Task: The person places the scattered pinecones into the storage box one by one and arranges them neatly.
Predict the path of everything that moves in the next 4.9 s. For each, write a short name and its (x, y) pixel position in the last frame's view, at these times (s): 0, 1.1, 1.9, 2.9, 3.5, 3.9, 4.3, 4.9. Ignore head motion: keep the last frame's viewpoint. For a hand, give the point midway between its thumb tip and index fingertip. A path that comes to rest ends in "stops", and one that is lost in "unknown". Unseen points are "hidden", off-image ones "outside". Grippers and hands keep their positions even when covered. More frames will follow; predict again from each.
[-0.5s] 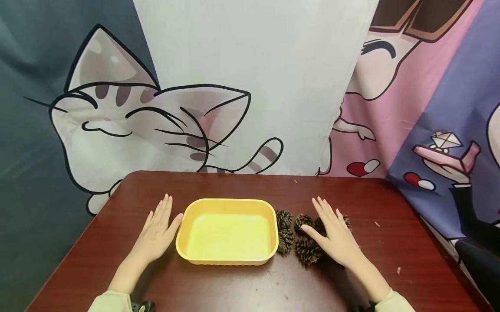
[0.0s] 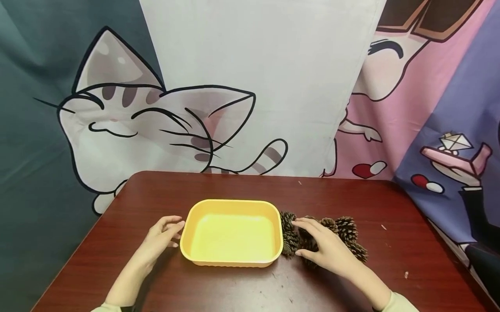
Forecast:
brown pinecone: (290, 244) (291, 251) (299, 242) (245, 234) (214, 242) (205, 244) (202, 245) (201, 246)
right hand: (294, 239) (283, 253) (290, 242) (237, 236) (204, 245) (195, 246) (193, 245) (201, 238)

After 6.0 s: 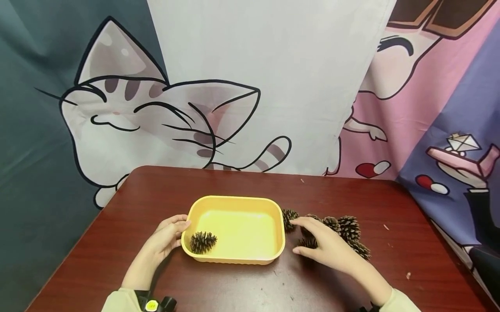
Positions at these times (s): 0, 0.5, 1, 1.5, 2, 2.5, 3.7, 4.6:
brown pinecone: (309, 248) (309, 248) (308, 253) (308, 252) (307, 250) (303, 232) (234, 213) (215, 220)
right hand: (292, 237) (305, 250) (303, 255) (304, 255) (303, 253) (296, 234) (229, 214) (208, 220)

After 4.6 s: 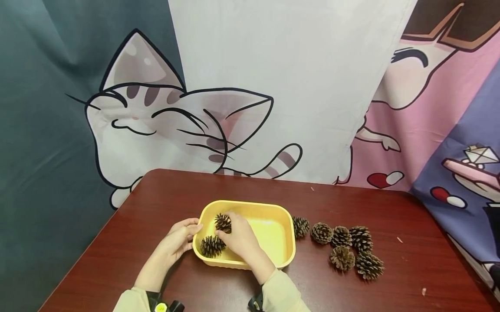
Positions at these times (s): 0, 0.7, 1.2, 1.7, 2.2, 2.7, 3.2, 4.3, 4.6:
right hand: (219, 223) (214, 222) (218, 218) (231, 216) (258, 212) (298, 216) (296, 224) (296, 224) (298, 219)

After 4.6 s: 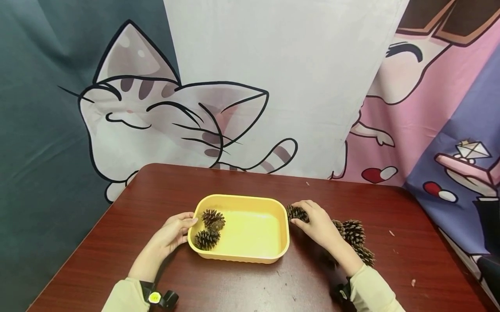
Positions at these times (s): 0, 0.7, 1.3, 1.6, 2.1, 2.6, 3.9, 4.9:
brown pinecone: (297, 214) (300, 200) (272, 214) (258, 225) (241, 237) (231, 238) stops
right hand: (293, 214) (296, 203) (269, 216) (253, 228) (234, 239) (225, 239) (233, 237) (278, 226)

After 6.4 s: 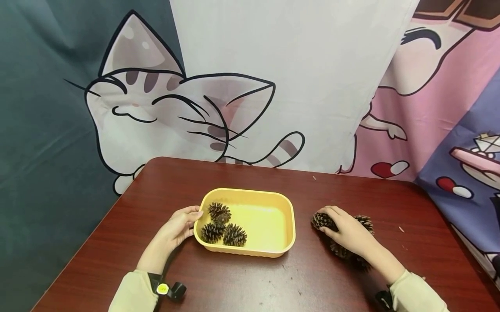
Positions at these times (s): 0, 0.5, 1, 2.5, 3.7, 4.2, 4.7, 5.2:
brown pinecone: (321, 222) (321, 222) (322, 217) (258, 208) (241, 215) stops
right hand: (320, 222) (319, 222) (319, 217) (257, 209) (238, 215) (239, 213) (245, 213) (278, 215)

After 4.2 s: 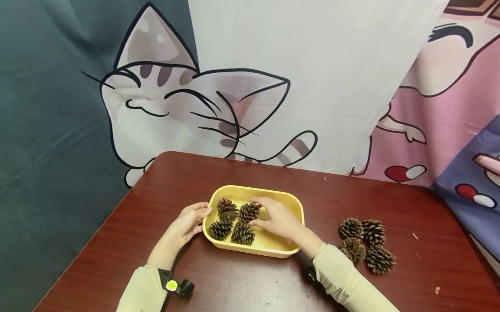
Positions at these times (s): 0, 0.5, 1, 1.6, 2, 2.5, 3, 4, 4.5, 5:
brown pinecone: (353, 251) (353, 251) (353, 251) (353, 251) (353, 251) (353, 253) (353, 253) (345, 241) (325, 228) (293, 227)
right hand: (248, 212) (254, 211) (288, 216) (328, 230) (341, 247) (349, 254) (350, 254) (341, 245) (322, 231) (291, 231)

